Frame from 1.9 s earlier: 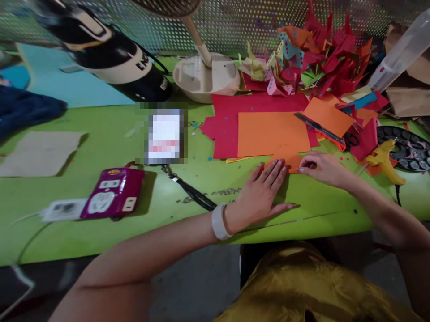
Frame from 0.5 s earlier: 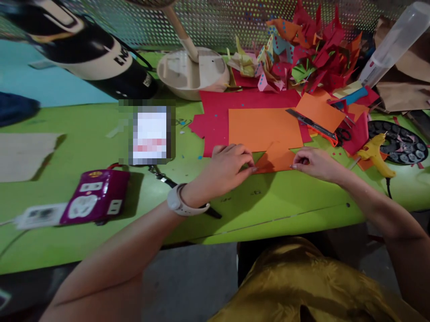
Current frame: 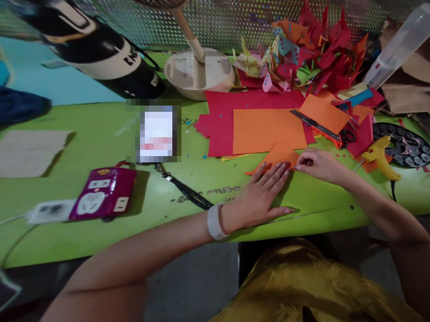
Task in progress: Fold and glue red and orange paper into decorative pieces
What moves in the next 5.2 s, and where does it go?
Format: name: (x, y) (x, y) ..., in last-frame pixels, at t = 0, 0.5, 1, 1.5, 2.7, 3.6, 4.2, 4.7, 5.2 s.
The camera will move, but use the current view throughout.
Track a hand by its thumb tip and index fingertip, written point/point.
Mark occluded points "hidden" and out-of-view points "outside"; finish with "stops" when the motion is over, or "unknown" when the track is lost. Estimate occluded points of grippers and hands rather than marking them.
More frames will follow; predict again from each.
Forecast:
left hand: (292, 214)/(294, 170) (292, 211)/(293, 167) (291, 211)/(292, 167) (291, 211)/(291, 168) (290, 211)/(290, 168) (290, 209)/(290, 168) (270, 210)/(271, 170) stops
right hand: (297, 166)/(297, 168) (297, 167)/(298, 169) (296, 166)/(297, 168) (296, 166)/(297, 168) (279, 199)/(283, 164) (294, 199)/(294, 158) (303, 194)/(304, 156) (296, 162)/(303, 159) (276, 175)/(294, 176)

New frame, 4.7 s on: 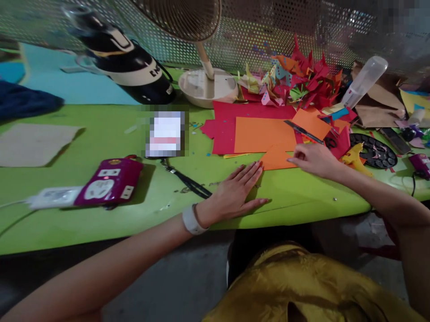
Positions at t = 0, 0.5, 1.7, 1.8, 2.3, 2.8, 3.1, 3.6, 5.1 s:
left hand: (266, 203)/(266, 167) (265, 204)/(266, 166) (273, 164)/(261, 168) (279, 168)/(267, 176) (281, 170)/(265, 178) (259, 174)/(239, 180) (254, 173)/(234, 181) (254, 173)/(233, 181) (265, 170)/(265, 171)
right hand: (288, 160)/(294, 159) (270, 173)/(286, 174) (280, 170)/(294, 174) (280, 170)/(294, 174) (280, 171)/(293, 175) (282, 171)/(296, 174) (296, 169)/(309, 173) (299, 160)/(306, 162) (292, 167)/(287, 171)

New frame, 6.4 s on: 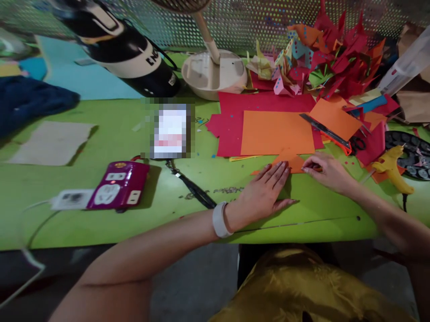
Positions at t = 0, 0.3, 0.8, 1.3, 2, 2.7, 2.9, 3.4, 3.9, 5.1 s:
left hand: (293, 202)/(290, 169) (293, 203)/(291, 167) (294, 204)/(295, 176) (293, 204)/(296, 175) (291, 204)/(299, 175) (291, 204)/(295, 175) (291, 204)/(293, 173) (292, 204)/(286, 165) (290, 206)/(288, 167) (274, 213)/(271, 172)
right hand: (304, 169)/(304, 171) (305, 168)/(305, 170) (305, 167)/(305, 170) (305, 168)/(306, 170) (298, 183)/(296, 163) (291, 204)/(291, 171) (292, 203)/(292, 171) (292, 201)/(292, 170) (292, 203)/(291, 170) (297, 169)/(303, 162)

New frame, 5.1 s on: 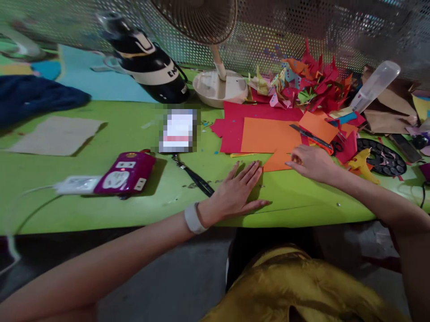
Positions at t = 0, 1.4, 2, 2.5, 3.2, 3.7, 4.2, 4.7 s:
folded orange paper: (279, 161) (279, 162) (280, 161) (278, 162) (282, 140) (282, 153) stops
left hand: (267, 203)/(265, 168) (267, 193)/(265, 169) (283, 172)/(264, 175) (253, 173)/(231, 172) (270, 131)/(261, 147) (277, 145)/(273, 151) (282, 150)/(277, 155) (281, 149)/(277, 151)
right hand: (287, 164)/(292, 161) (281, 169)/(297, 173) (280, 169)/(296, 174) (280, 167)/(296, 173) (288, 154)/(295, 157) (294, 162)/(280, 155) (290, 169)/(274, 169) (289, 172)/(275, 172)

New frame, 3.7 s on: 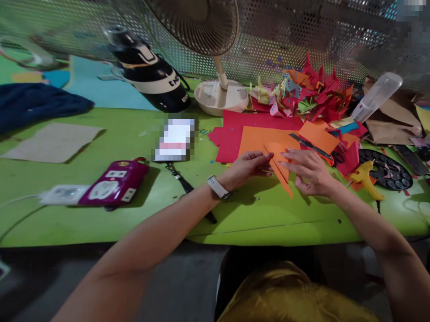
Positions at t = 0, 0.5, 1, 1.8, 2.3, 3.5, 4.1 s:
left hand: (275, 156)/(271, 162) (280, 161)/(275, 166) (278, 160)/(275, 162) (280, 163)/(276, 166) (282, 172)/(286, 169) (284, 170)/(283, 173) (285, 171)/(283, 173)
right hand: (292, 174)/(278, 167) (288, 182)/(272, 181) (287, 184)/(272, 184) (285, 179)/(277, 178) (283, 171)/(282, 160) (283, 171)/(280, 157) (283, 172)/(279, 158)

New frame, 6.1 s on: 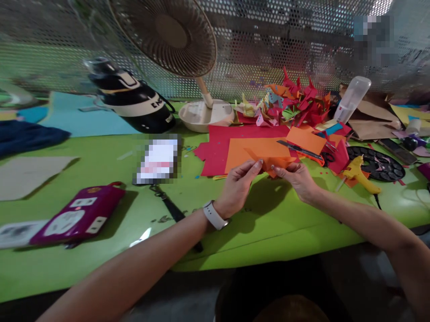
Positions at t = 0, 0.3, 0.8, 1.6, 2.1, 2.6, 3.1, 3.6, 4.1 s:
folded orange paper: (272, 165) (271, 162) (272, 162) (266, 165) (259, 171) (260, 170) (262, 168) (265, 159) (266, 175)
left hand: (263, 165)/(264, 166) (260, 161)/(259, 160) (262, 162)/(263, 163) (257, 157)/(258, 165) (274, 181)/(273, 179) (271, 185)/(272, 182) (267, 183)/(266, 183) (257, 162)/(258, 175) (270, 176)/(267, 177)
right hand: (272, 168)/(272, 172) (286, 155)/(281, 170) (279, 161)/(279, 170) (273, 169)/(282, 176) (268, 174)/(279, 181) (267, 175)/(278, 183) (267, 173)/(280, 181) (276, 168)/(279, 172) (272, 177)/(276, 179)

